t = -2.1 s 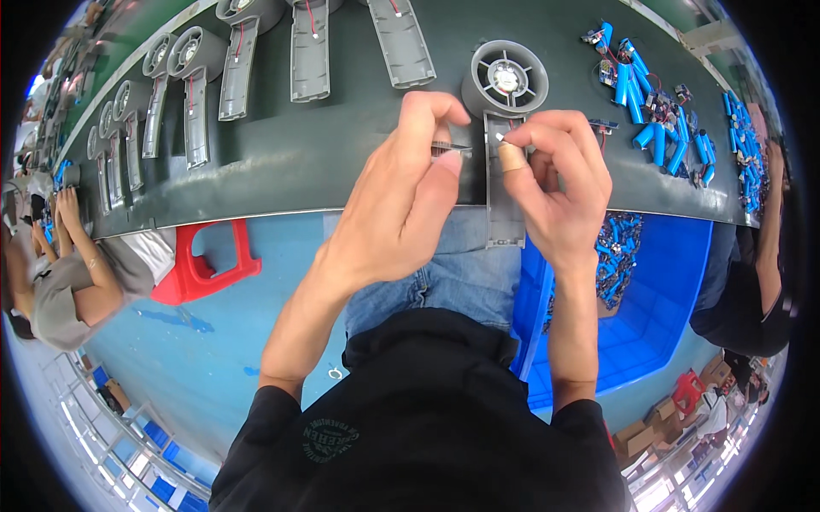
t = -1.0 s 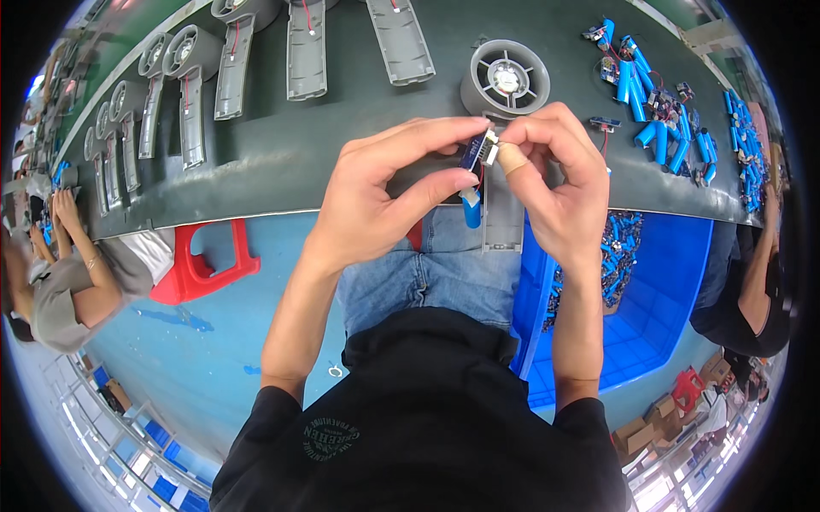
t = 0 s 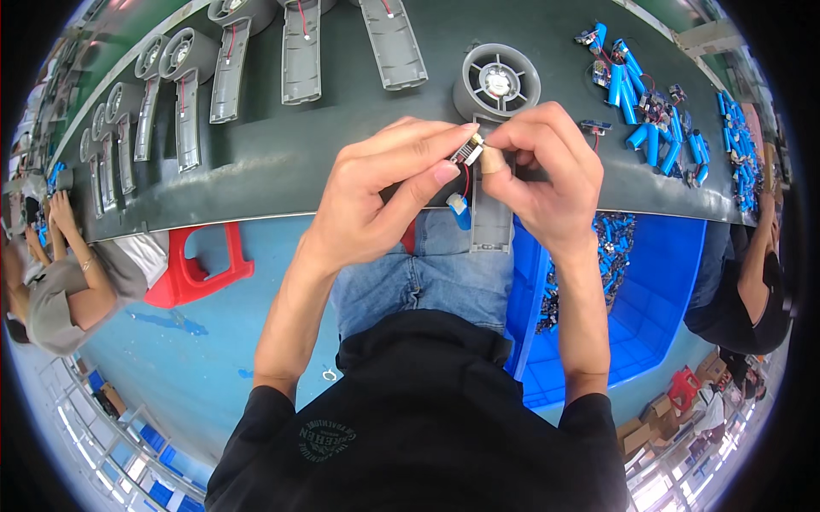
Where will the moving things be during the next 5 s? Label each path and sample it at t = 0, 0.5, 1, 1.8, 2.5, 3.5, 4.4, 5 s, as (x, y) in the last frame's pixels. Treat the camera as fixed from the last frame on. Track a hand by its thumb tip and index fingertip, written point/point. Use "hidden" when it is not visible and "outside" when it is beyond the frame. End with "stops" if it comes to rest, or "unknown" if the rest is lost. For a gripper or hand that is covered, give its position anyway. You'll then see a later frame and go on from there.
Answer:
gray fan housing: (495, 138) (499, 138) (500, 132) outside hidden hidden hidden hidden
gray fan housing: (389, 33) (389, 33) (389, 33) (389, 33) (482, 117) (487, 117) stops
blue battery with circuit board: (463, 187) (458, 187) (465, 189) outside hidden hidden hidden hidden
blue battery with circuit board: (594, 136) (594, 136) (594, 136) (594, 136) (599, 172) hidden (437, 120) (449, 164)
left hand: (443, 169)/(470, 128) (445, 167)/(464, 128) (454, 172)/(482, 131) outside (472, 67)/(496, 29) (424, 137)/(442, 117) (451, 130)/(459, 92) (440, 151)/(463, 101)
right hand: (486, 145)/(498, 139) (486, 140)/(493, 132) (509, 179)/(524, 169) outside (603, 140)/(611, 113) (525, 149)/(511, 127) (487, 120)/(493, 108) (487, 124)/(490, 111)

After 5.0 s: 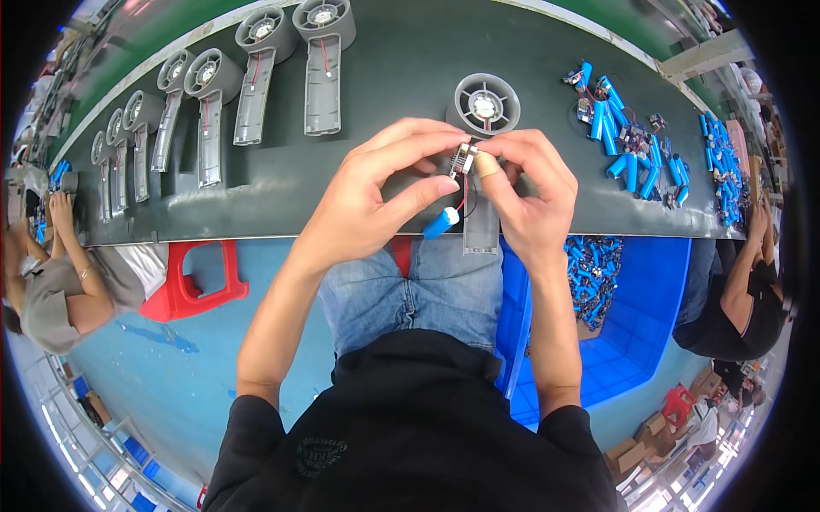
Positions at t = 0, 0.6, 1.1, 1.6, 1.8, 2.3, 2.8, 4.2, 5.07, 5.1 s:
gray fan housing: (483, 156) (484, 156) (485, 157) (482, 153) (486, 149) outside outside outside hidden hidden
gray fan housing: (323, 60) (323, 60) (323, 60) (323, 60) (323, 60) (323, 60) (320, 55) (465, 143) (453, 138) (454, 139)
blue battery with circuit board: (451, 195) (449, 195) (444, 193) (441, 192) (438, 164) outside outside stops
left hand: (440, 183)/(462, 139) (438, 187)/(460, 150) (438, 176)/(460, 147) (436, 165)/(457, 135) (439, 116)/(464, 114) outside (319, 45)/(344, 1) (421, 155)/(435, 149) (434, 136)/(443, 119) (432, 137)/(442, 120)
right hand: (482, 159)/(484, 148) (477, 161)/(481, 149) (476, 158)/(484, 150) (483, 161)/(490, 148) (490, 169)/(495, 164) outside outside/(562, 6) (473, 179)/(481, 168) (458, 139)/(457, 122) (458, 139)/(458, 122)

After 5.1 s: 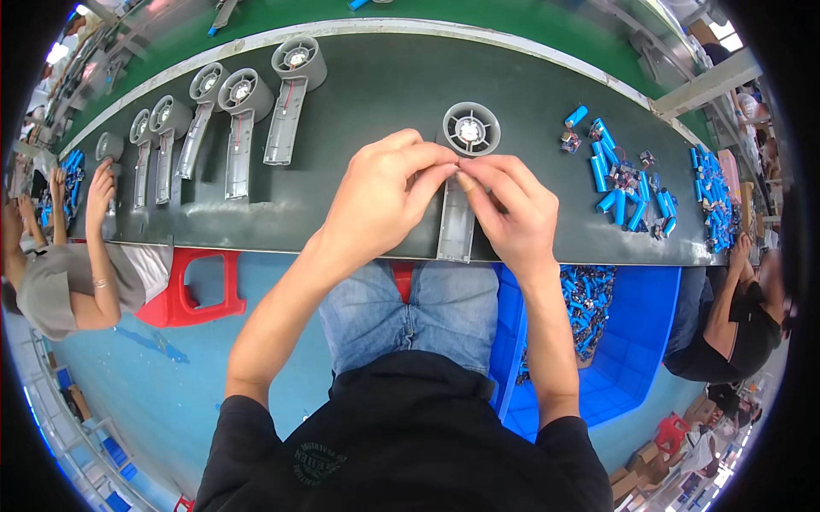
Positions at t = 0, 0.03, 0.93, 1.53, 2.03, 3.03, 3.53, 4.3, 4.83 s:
gray fan housing: (463, 177) (463, 178) (467, 178) (468, 180) (459, 175) (450, 184) (459, 167) outside outside
blue battery with circuit board: hidden hidden (432, 212) (433, 212) (430, 210) (435, 207) (427, 190) outside outside
left hand: (446, 173)/(454, 159) (444, 174)/(453, 160) (438, 201)/(452, 162) (436, 198)/(453, 167) (433, 192)/(452, 166) (427, 185)/(452, 162) (424, 197)/(412, 156) outside outside
right hand: (466, 177)/(467, 162) (466, 177)/(467, 162) (469, 179)/(474, 172) (470, 181)/(477, 173) (465, 177)/(473, 169) (465, 170)/(471, 164) (477, 204)/(480, 197) outside/(463, 5) (579, 29)/(578, 39)

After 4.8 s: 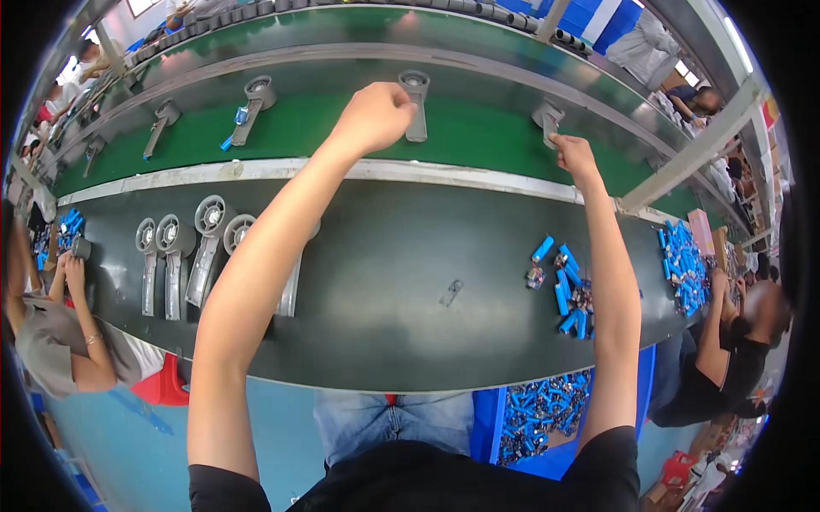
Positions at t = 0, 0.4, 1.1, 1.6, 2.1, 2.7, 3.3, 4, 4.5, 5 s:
gray fan housing: (550, 124) (452, 291) (441, 345) (441, 345) (432, 329) (429, 330) (430, 327) (430, 333) stops
blue battery with circuit board: (295, 107) (206, 129) stops
blue battery with circuit board: hidden hidden (506, 314) (381, 363) hidden hidden (392, 330) stops
left hand: (413, 109)/(402, 105) (461, 270)/(434, 214) (456, 316)/(464, 273) (383, 357)/(387, 323) (415, 318)/(420, 307) (408, 319)/(414, 310) (405, 326)/(408, 301) (401, 333)/(418, 309) (398, 335)/(414, 313) (395, 334)/(410, 312)
right hand: (547, 136)/(546, 146) (499, 291)/(503, 284) (556, 284)/(534, 278) (471, 315)/(465, 295) (442, 308)/(446, 283) (426, 314)/(426, 302) (429, 311)/(427, 308) (431, 315)/(427, 312) (428, 317)/(427, 315) (425, 316)/(429, 311)

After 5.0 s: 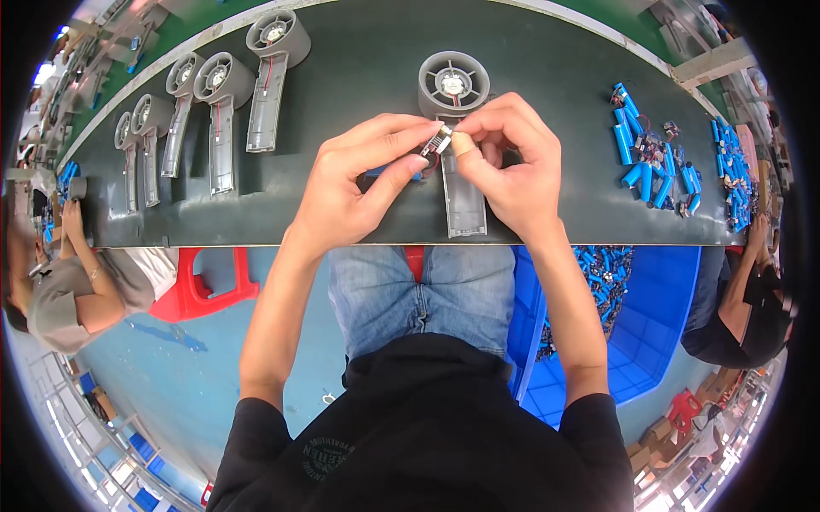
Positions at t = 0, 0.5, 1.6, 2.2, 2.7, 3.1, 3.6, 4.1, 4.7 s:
gray fan housing: (459, 138) (454, 141) outside outside stops
gray fan housing: hidden hidden outside outside outside (476, 130) (457, 137) stops
blue battery with circuit board: (413, 159) (424, 156) outside outside outside (105, 65) stops
blue battery with circuit board: hidden hidden hidden hidden hidden hidden (642, 105) (627, 104) (385, 164)
left hand: (416, 163)/(436, 130) (414, 162)/(437, 129) (404, 5)/outside outside outside (458, 108)/(432, 33) (468, 113)/(451, 51) (504, 130)/(527, 58) (370, 124)/(408, 102)
right hand: (457, 141)/(462, 134) (450, 142)/(459, 132) (490, 13)/(499, 26) outside/(643, 7) (603, 19)/(589, 29) (621, 119)/(633, 104) (653, 92)/(653, 97) (677, 62)/(661, 65) (482, 171)/(477, 143)

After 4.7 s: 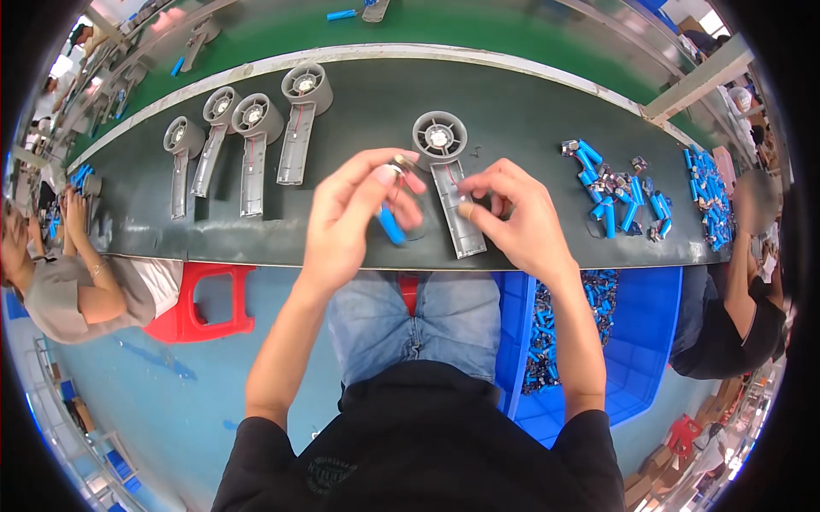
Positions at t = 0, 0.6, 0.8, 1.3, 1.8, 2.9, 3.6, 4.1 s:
blue battery with circuit board: (395, 200) (416, 192) (419, 192) (426, 192) (410, 218) stops
left hand: (385, 168)/(413, 152) (430, 192)/(431, 184) (426, 191)/(429, 183) (424, 205)/(434, 172) (414, 212)/(432, 181) (417, 208)/(433, 177) (415, 209)/(431, 185) (412, 212)/(422, 170)
right hand: (469, 210)/(466, 187) (449, 189)/(445, 175) (448, 191)/(444, 178) (444, 193)/(444, 190) (448, 192)/(449, 190) (445, 193)/(448, 185) (442, 192)/(450, 185) (453, 198)/(461, 182)

